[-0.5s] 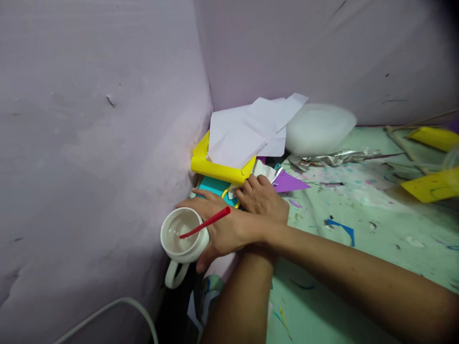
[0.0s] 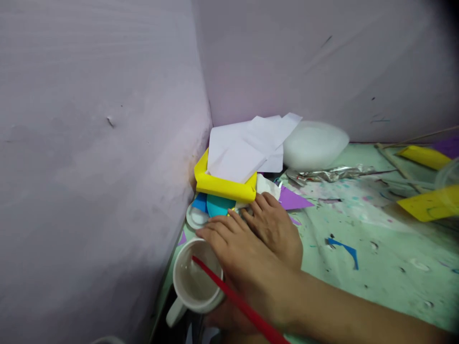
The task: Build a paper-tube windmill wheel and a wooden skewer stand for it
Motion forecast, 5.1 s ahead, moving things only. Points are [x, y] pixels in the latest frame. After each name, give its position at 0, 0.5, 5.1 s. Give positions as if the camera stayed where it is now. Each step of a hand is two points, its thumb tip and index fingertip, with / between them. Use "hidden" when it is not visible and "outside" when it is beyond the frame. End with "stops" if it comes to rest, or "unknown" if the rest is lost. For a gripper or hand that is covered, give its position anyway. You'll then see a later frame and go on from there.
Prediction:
left hand: [289, 215]/[280, 203] [283, 209]/[272, 196] [267, 206]/[261, 192]

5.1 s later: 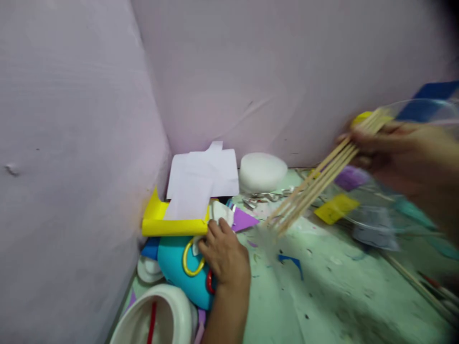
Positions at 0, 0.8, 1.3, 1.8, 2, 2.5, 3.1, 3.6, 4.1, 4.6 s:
wooden skewer: [323, 167] [313, 324] outside [314, 325] [298, 310] [239, 246] [234, 282] [254, 277] [282, 235] [353, 262]
wooden skewer: [327, 170] [332, 339] outside outside [318, 325] [248, 253] [243, 285] [263, 283] [291, 242] [364, 271]
wooden skewer: [331, 172] outside outside outside outside [382, 295] [383, 303] [419, 331] outside outside
wooden skewer: [335, 175] outside outside outside outside [386, 296] [386, 302] [421, 328] outside outside
left hand: [228, 234]/[222, 220] outside outside outside outside [272, 297]/[268, 303] [255, 311]/[249, 318] [284, 310]/[274, 309] [306, 249]/[297, 252] [358, 261]/[355, 259]
right hand: [345, 147]/[339, 155] [391, 284]/[372, 278] [408, 340]/[394, 326] [398, 327]/[379, 313] [390, 311]/[379, 309] [411, 315]/[379, 297] [427, 335]/[378, 302] outside/[402, 317] outside outside

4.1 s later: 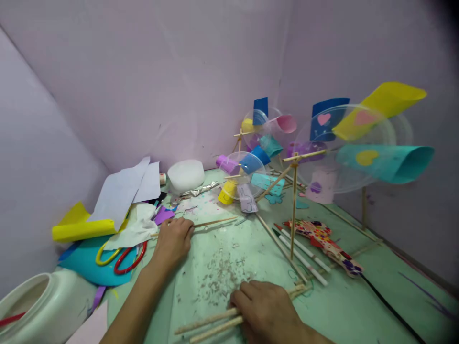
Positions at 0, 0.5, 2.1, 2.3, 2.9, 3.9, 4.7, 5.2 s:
wooden skewer: [204, 225] [259, 233] [200, 223] stops
wooden skewer: [204, 227] [260, 236] [203, 227] stops
wooden skewer: [233, 312] [230, 315] [220, 257] [217, 263] [209, 263] [214, 262] stops
wooden skewer: [242, 319] [237, 322] [225, 256] [220, 262] [212, 261] [217, 260] [219, 260] [227, 265]
white plastic bowl: [185, 177] [185, 177] [185, 177] [185, 177] [183, 176] [168, 181] stops
crumpled silver foil strip: [199, 191] [199, 191] [199, 191] [199, 191] hidden [206, 184] [175, 195] hidden
left hand: [190, 227]/[192, 232] [233, 228]/[237, 228] [163, 246]/[169, 244] [163, 243]/[169, 240] [217, 181]/[216, 174] [206, 189]/[205, 185] [211, 184]/[208, 181] [205, 197]/[211, 193]
right hand: [239, 305]/[238, 310] [236, 298]/[236, 302] [224, 260]/[216, 256] [225, 266]/[216, 262] [220, 260]/[213, 257] [223, 283]/[212, 261] [224, 282]/[212, 260] [225, 279]/[212, 262]

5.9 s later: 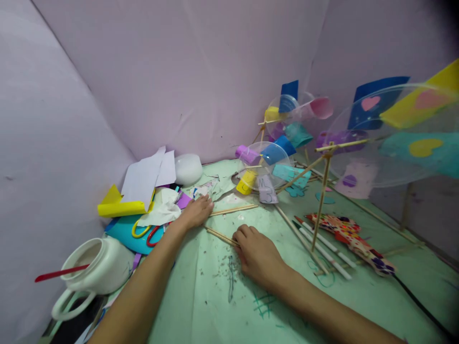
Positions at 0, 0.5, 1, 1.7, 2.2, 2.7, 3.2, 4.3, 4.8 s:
wooden skewer: [237, 245] [242, 246] [257, 212] [266, 234] [269, 235] [268, 233] [268, 233] [190, 288] [190, 288]
wooden skewer: [240, 244] [245, 246] [261, 210] [274, 235] [275, 233] [274, 234] [274, 234] [276, 247] [286, 261]
thin gray scrap: [231, 279] [231, 279] [231, 279] [231, 266] hidden hidden hidden hidden hidden
left hand: [213, 202]/[214, 204] [202, 217]/[204, 217] [210, 217]/[206, 206] [231, 256]/[224, 264] [227, 293]/[228, 299] [232, 258]/[233, 265] [222, 283]/[209, 288] [194, 230]/[190, 239] [216, 215]/[218, 217]
right hand: [239, 248]/[236, 246] [247, 247]/[247, 248] [257, 214]/[257, 215] [261, 228]/[260, 229] [262, 229]/[259, 228] [262, 230]/[259, 229] [260, 229]/[259, 230] [265, 233]/[263, 237] [276, 239]/[274, 245]

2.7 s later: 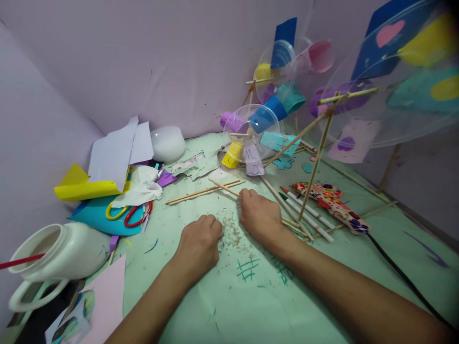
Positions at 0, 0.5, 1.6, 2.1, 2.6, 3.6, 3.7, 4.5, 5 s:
wooden skewer: [207, 194] [207, 194] [206, 194] [211, 192] [204, 173] [242, 303] [226, 307] stops
wooden skewer: [252, 204] [252, 205] [165, 268] [165, 268] [165, 268] [165, 268] [165, 268] [148, 279] [170, 266]
wooden skewer: [259, 205] [259, 206] [260, 218] [270, 229] [266, 232] [271, 235] [269, 235] [263, 227] [259, 231]
left hand: [216, 233]/[218, 238] [203, 259]/[190, 264] [175, 209]/[172, 218] [200, 191]/[202, 193] [189, 181]/[196, 175] [181, 306]/[188, 288] [144, 317]/[148, 309] [140, 333]/outside [166, 322]/[172, 331]
right hand: [247, 203]/[244, 202] [245, 202]/[244, 203] [249, 205]/[248, 210] [260, 210]/[259, 216] [260, 210]/[260, 217] [310, 283]/[301, 273] [311, 284]/[300, 272] [303, 272]/[305, 278] [288, 282]/[291, 294]

